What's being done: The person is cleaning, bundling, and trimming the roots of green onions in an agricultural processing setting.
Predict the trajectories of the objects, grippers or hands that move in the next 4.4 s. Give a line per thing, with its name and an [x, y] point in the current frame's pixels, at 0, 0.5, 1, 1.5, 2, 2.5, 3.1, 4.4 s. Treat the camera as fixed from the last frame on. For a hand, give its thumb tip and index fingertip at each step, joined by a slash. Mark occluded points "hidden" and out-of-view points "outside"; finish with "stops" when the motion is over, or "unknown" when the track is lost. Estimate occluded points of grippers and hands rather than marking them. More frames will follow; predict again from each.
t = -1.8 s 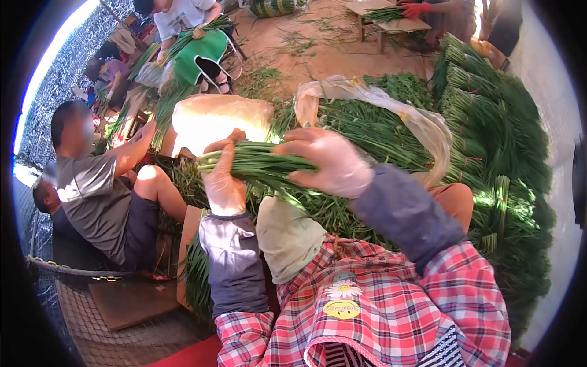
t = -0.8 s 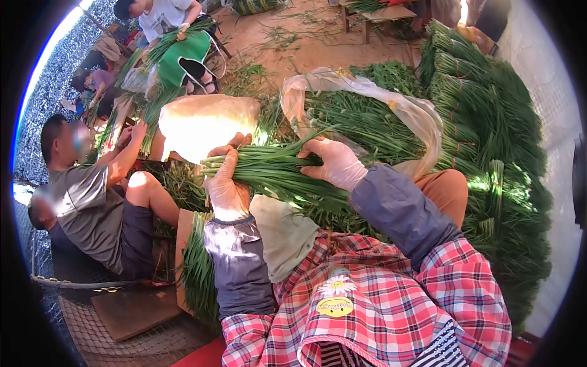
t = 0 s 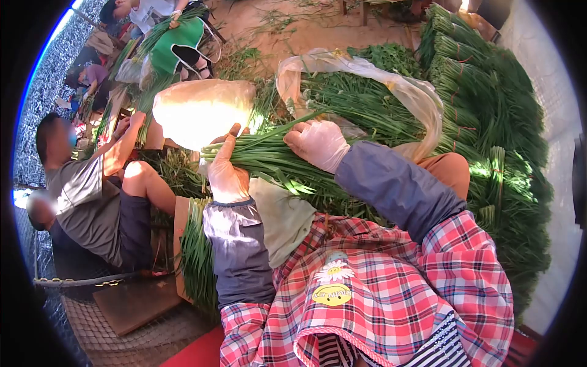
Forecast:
handful of green onions: [264, 154] [248, 153] [268, 201] [129, 198] hidden hidden hidden hidden
large bundle of green onions: [196, 255] [196, 255] [196, 255] [196, 255] [179, 271] [181, 269] [183, 265] [182, 256]
red tying string: hidden hidden hidden [231, 268] [231, 268] [231, 268] hidden [196, 240]
left hand: [228, 139]/[225, 135] [162, 175]/[165, 160] [283, 203]/[277, 189] [218, 282]/[206, 277] [216, 252]/[179, 241] [213, 253]/[179, 242] [215, 256]/[179, 240] [180, 257]/[180, 257]
right hand: [297, 144]/[297, 141] [381, 184]/[390, 177] [281, 158]/[247, 179] [183, 221]/[173, 213] [192, 238]/[175, 224] [186, 211]/[185, 204] [235, 255]/[236, 253] [193, 233]/[192, 228]

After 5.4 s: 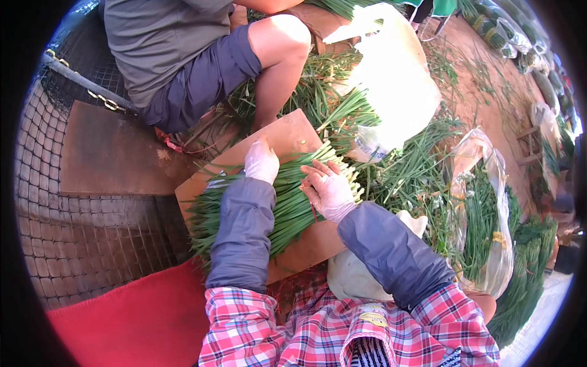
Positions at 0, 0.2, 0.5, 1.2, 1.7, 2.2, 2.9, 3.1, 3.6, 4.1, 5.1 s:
large bundle of green onions: [283, 200] [287, 205] [287, 206] [297, 209] [284, 213] [277, 219] [276, 220] [262, 220] [264, 230] [259, 242] [359, 201]
red tying string: [314, 207] [296, 188] [271, 162] [307, 176] [287, 227] [299, 197] [292, 199] [296, 208] [308, 228] [305, 227] hidden
left hand: [271, 149]/[265, 141] [282, 171]/[272, 161] [280, 171]/[269, 168] [300, 169]/[295, 167] [294, 173]/[295, 167] [289, 176]/[295, 169] [285, 185]/[285, 182] [297, 210]/[297, 208] [331, 270]/[331, 268] [305, 254]/[315, 237] [316, 206]/[298, 165]
right hand: [304, 188]/[308, 182] [307, 198]/[310, 191] [308, 204]/[311, 197] [310, 205]/[313, 199] [293, 240]/[296, 237] [294, 190]/[297, 194] [298, 203]/[301, 181] [317, 203]/[299, 171] [325, 211]/[304, 175] [251, 190]/[248, 148] [352, 264]/[355, 220]

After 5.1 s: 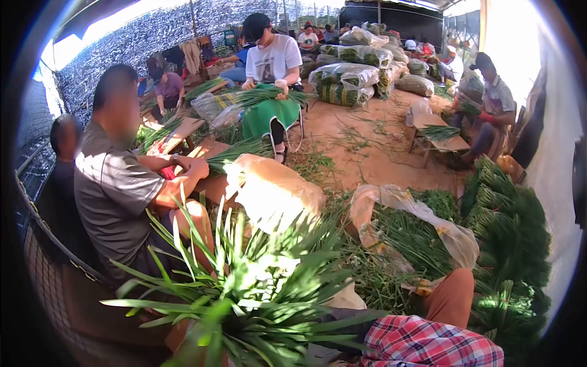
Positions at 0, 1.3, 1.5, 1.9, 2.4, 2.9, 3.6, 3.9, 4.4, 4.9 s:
large bundle of green onions: [252, 289] [211, 288] [213, 290] [194, 281] [216, 287] [260, 298] [253, 311] [250, 308] [249, 310] [269, 309]
red tying string: hidden hidden hidden hidden hidden [253, 339] [242, 333] [238, 329] [240, 326] [255, 339]
left hand: [220, 293]/[212, 283] [230, 284]/[230, 280] [228, 286]/[230, 282] [227, 287]/[232, 285] [226, 295]/[233, 292] [243, 332]/[223, 322] [222, 358]/[213, 352] [237, 357]/[230, 355] [237, 361]/[218, 351] [263, 349]/[234, 326]
right hand: [280, 327]/[269, 303] [274, 302]/[277, 290] [273, 303]/[276, 293] [270, 302]/[274, 295] [272, 308]/[275, 305] [269, 359]/[276, 361] [258, 343]/[256, 342] [240, 327]/[244, 331] [244, 331]/[243, 334] [267, 357]/[262, 355]

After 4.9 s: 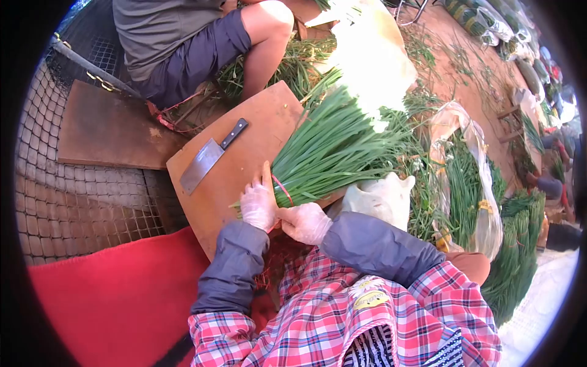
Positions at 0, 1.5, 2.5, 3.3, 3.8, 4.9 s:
large bundle of green onions: [316, 161] [304, 158] [164, 215] [259, 183] [247, 193] [251, 189]
cleaver with black handle: [212, 155] [212, 155] [213, 151] [320, 130] [302, 171] [280, 161]
red tying string: [285, 193] [286, 205] [187, 278] hidden hidden hidden
left hand: [281, 207]/[263, 164] [277, 221]/[275, 192] [173, 243]/[162, 212] [275, 198]/[243, 144] [287, 188]/[267, 154] [289, 187]/[270, 157]
right hand: [287, 223]/[281, 218] [399, 132]/[401, 107] [237, 168]/[225, 141] [344, 164]/[343, 146] [336, 199]/[336, 188] [305, 177]/[305, 177]

